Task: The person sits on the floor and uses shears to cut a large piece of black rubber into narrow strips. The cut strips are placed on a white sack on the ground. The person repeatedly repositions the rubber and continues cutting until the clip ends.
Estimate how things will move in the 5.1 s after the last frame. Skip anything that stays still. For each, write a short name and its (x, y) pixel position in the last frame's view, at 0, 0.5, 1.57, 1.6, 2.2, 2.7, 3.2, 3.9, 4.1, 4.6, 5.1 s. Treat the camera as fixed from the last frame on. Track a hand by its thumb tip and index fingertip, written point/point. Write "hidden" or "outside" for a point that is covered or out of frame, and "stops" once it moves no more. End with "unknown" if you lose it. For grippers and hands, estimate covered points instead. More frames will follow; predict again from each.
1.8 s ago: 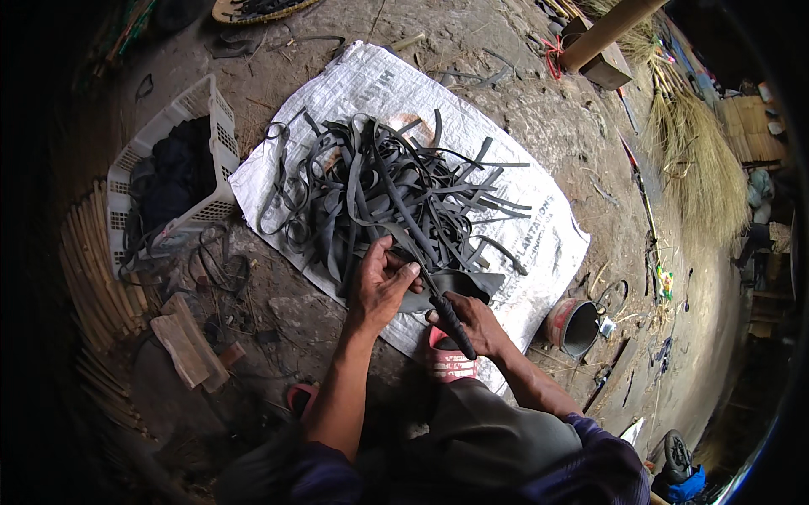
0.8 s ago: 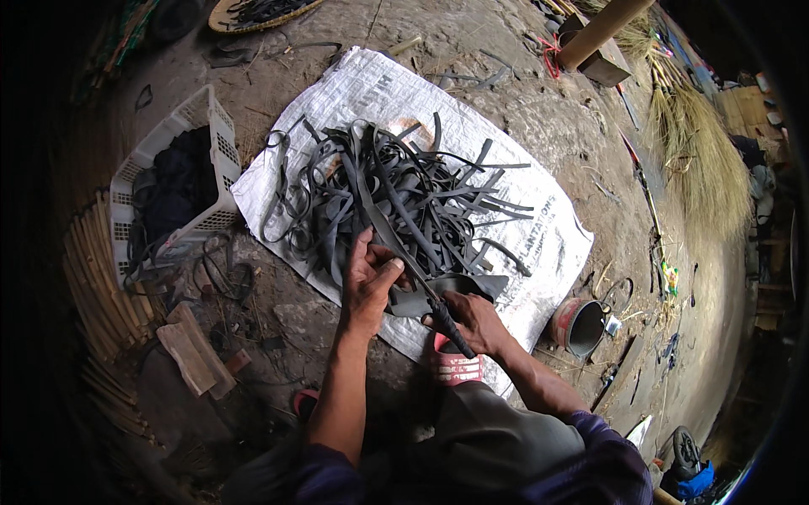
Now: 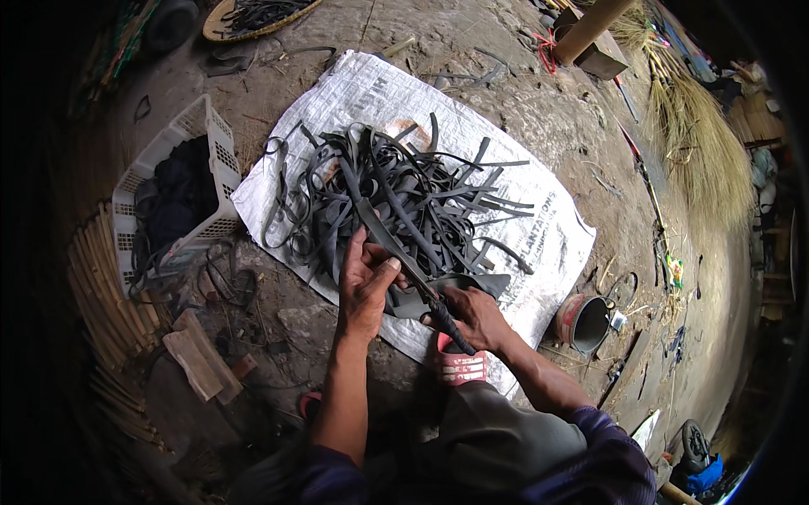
narrow black rubber strip: (379, 232) (380, 232) (378, 243) (379, 243) (376, 249) (373, 245) (368, 247) (369, 247) (371, 250) (380, 261) (381, 269)
left hand: (400, 266)/(376, 220) (405, 267)/(381, 220) (398, 268)/(377, 223) (399, 269)/(378, 224) (396, 271)/(376, 227) (388, 266)/(368, 225) (392, 271)/(374, 228) (394, 274)/(381, 237) (389, 271)/(377, 236) (394, 277)/(382, 240) (395, 280)/(380, 244)

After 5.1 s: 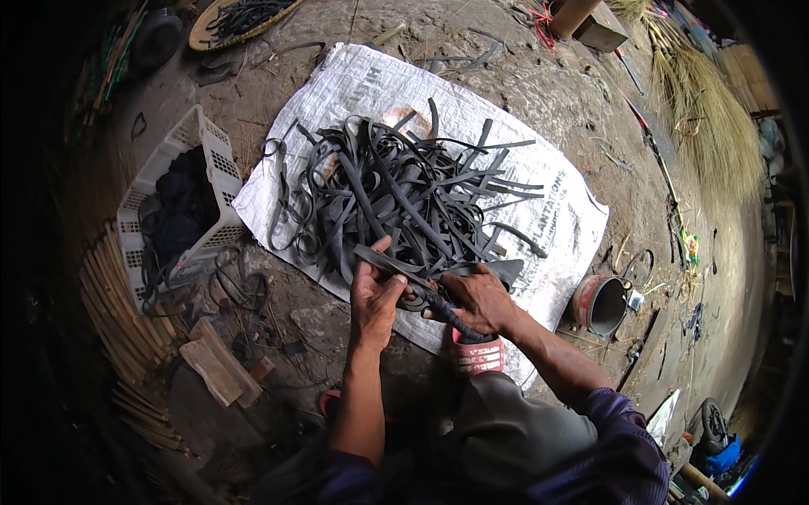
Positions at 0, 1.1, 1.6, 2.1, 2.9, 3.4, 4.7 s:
large shears with black wrapped handles: (432, 297) (435, 298) (468, 273) (494, 263) (498, 257) (502, 251) (469, 212)
wide black rubber sheet: (493, 270) (493, 270) (493, 270) (440, 284) (520, 382) (317, 153) (324, 26)
narrow black rubber strip: (388, 264) (403, 273) (373, 243) hidden hidden hidden hidden
left hand: (403, 274)/(386, 238) (404, 276)/(386, 237) (354, 241)/(334, 208) (414, 294)/(380, 295) (431, 473)/(434, 454) (216, 50)/(246, 47) (118, 97)/(166, 15)
right hand: (438, 314)/(449, 291) (436, 315)/(446, 292) (454, 280)/(463, 275) (488, 278)/(505, 255) (513, 251)/(511, 255) (475, 272)/(478, 271) (411, 262)/(418, 188)

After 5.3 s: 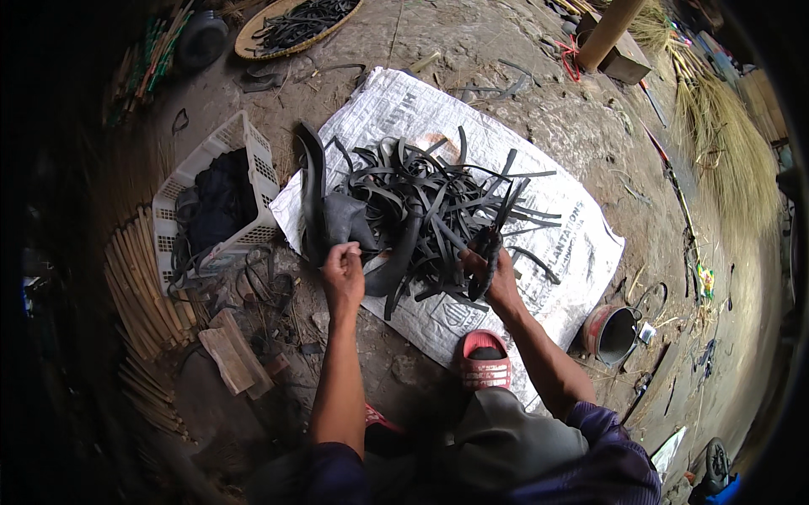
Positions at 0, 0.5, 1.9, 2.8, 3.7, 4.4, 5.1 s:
large shears with black wrapped handles: (493, 237) (471, 272) (477, 315) (512, 284) (524, 253) (518, 334) (505, 317)
wide black rubber sheet: (348, 227) (364, 246) (380, 230) (421, 249) (430, 247) (440, 233) (461, 241)
left hand: (359, 252)/(358, 248) (376, 267)/(376, 251) (457, 268)/(470, 281) (456, 309)/(457, 311) (461, 300)/(461, 297) (477, 253)/(481, 241) (493, 277)/(493, 254)
right hand: (464, 253)/(468, 252) (445, 277)/(443, 278) (454, 331)/(459, 302) (484, 302)/(489, 300) (495, 269)/(497, 264) (506, 346)/(507, 349) (496, 332)/(498, 327)

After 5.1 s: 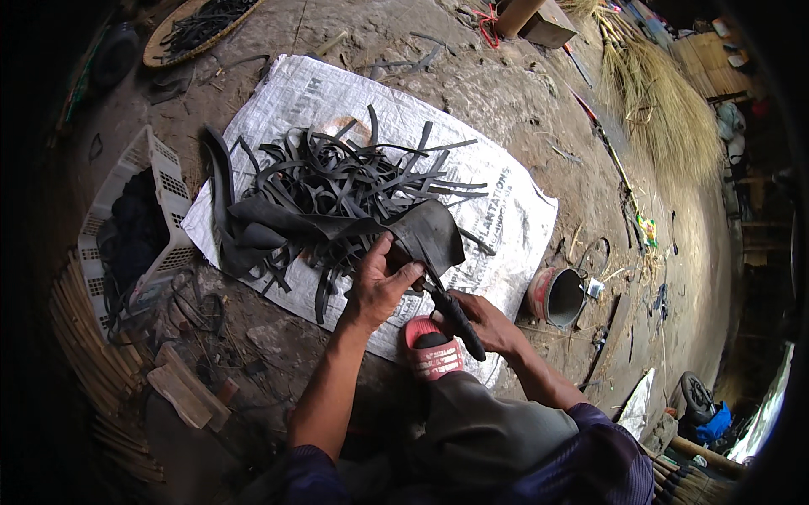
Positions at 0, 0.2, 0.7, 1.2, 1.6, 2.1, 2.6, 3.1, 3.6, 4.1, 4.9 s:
large shears with black wrapped handles: (442, 300) (440, 298) (432, 305) (427, 306) (424, 305) (414, 307) (410, 307) (400, 302) (398, 305) (402, 312) (402, 303)
wide black rubber sheet: (379, 230) (378, 231) (376, 234) (374, 232) (374, 229) (367, 228) (357, 224) (359, 237) (350, 238) (348, 237) (355, 233)
left hand: (421, 262)/(417, 237) (418, 267)/(416, 243) (405, 268)/(399, 240) (402, 275)/(383, 237) (396, 270)/(383, 239) (380, 267)/(365, 233) (376, 266)/(364, 238) (373, 275)/(362, 245) (365, 277)/(354, 247) (357, 269)/(347, 242) (366, 268)/(350, 240)
right hand: (435, 319)/(437, 311) (433, 317)/(436, 311) (426, 325)/(435, 324) (421, 325)/(431, 325) (414, 322)/(426, 320) (409, 324)/(419, 323) (404, 324)/(416, 320) (395, 326)/(411, 321) stops

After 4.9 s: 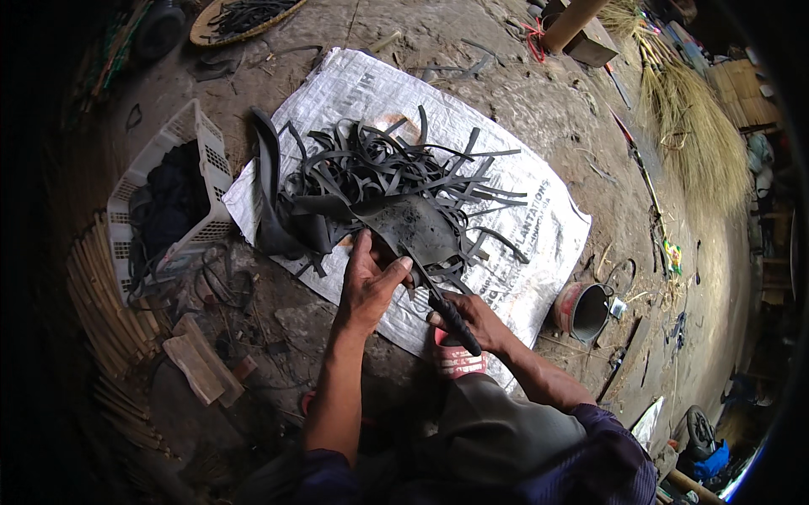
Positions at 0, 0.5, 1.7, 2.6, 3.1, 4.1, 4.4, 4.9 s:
large shears with black wrapped handles: (437, 299) (435, 293) (433, 299) (435, 301) (446, 295) (461, 294) (459, 294) (453, 295)
wide black rubber sheet: (402, 225) (413, 237) (411, 246) (405, 223) (420, 225) (436, 214) (429, 216) (428, 225)
left hand: (410, 260)/(396, 231) (418, 264)/(409, 236) (416, 268)/(409, 250) (401, 253)/(389, 218) (428, 259)/(428, 226) (444, 251)/(438, 222) (437, 253)/(430, 225) (433, 259)/(427, 235)
right hand: (429, 319)/(444, 318) (429, 315)/(442, 311) (425, 316)/(442, 317) (425, 316)/(440, 316) (434, 311)/(446, 308) (450, 307)/(464, 306) (446, 309)/(461, 308) (442, 312)/(454, 308)

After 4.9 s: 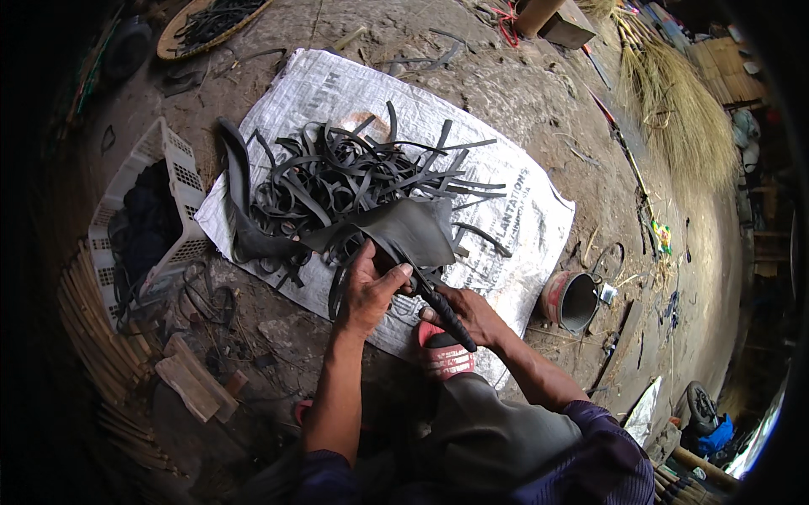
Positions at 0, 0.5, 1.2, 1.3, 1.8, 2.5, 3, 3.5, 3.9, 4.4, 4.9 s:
large shears with black wrapped handles: (432, 297) (428, 300) (418, 299) (417, 302) (412, 303) (417, 302) (415, 295) (422, 297) (420, 298) (418, 301) (413, 293)
wide black rubber sheet: (399, 229) (391, 232) (390, 239) (380, 235) (376, 233) (379, 235) (384, 232) (383, 232) (381, 232) (375, 229) (381, 228)
left hand: (407, 264)/(400, 239) (396, 263)/(390, 243) (389, 263)/(383, 237) (381, 260)/(373, 233) (383, 267)/(374, 239) (385, 265)/(376, 239) (394, 267)/(385, 233) (383, 255)/(373, 231) (387, 263)/(381, 238) (380, 260)/(371, 224) (385, 262)/(377, 229)
right hand: (422, 316)/(436, 310) (418, 318)/(432, 314) (411, 318)/(421, 312) (411, 320)/(421, 314) (404, 321)/(416, 314) (407, 322)/(419, 314) (407, 315)/(421, 308) (408, 316)/(419, 307) (405, 320)/(417, 307) (403, 319)/(407, 298) (401, 315)/(410, 301)

